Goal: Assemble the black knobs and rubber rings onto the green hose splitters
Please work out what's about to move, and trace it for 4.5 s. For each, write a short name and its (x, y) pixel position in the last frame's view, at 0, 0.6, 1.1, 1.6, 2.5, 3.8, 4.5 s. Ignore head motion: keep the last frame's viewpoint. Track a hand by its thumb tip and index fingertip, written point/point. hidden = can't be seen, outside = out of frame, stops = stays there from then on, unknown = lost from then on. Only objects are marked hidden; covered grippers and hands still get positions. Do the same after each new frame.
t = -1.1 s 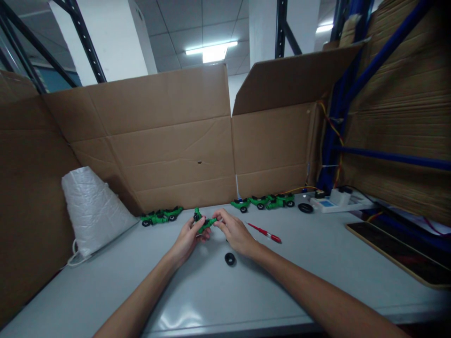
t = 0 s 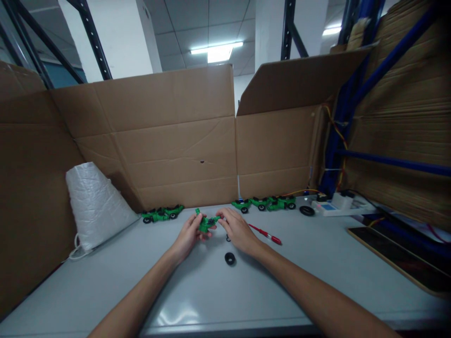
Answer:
right hand: (220, 219)/(216, 219) (221, 220)/(216, 219) (220, 220)/(216, 220) (217, 221)/(213, 221) (217, 220)/(218, 226) (214, 227)/(215, 229) (232, 226)/(229, 227)

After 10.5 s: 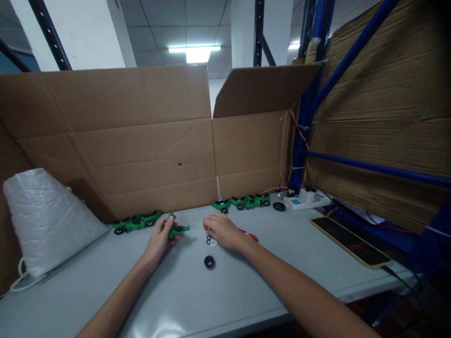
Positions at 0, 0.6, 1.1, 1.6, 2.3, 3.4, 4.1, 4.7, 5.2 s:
left hand: (175, 217)/(177, 219) (180, 221)/(176, 224) (186, 226)/(178, 223) (186, 227)/(177, 220) (181, 222)/(180, 225) stops
right hand: (207, 231)/(208, 232) (210, 232)/(209, 234) (210, 231)/(210, 234) (205, 228)/(203, 228) (205, 228)/(202, 230) (206, 225)/(209, 230) (209, 217)/(210, 221) (211, 216)/(212, 220) (207, 222)/(210, 225)

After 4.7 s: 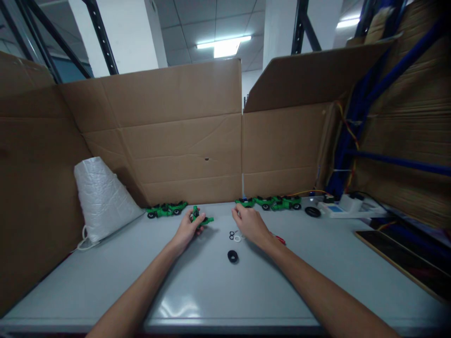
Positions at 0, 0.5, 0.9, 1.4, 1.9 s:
left hand: (206, 214)/(202, 212) (206, 214)/(201, 212) (205, 212)/(199, 209) (208, 214)/(202, 210) (213, 222)/(209, 211)
right hand: (235, 210)/(235, 214) (231, 215)/(233, 219) (231, 215)/(233, 219) (230, 217)/(231, 220) (222, 223)/(221, 220)

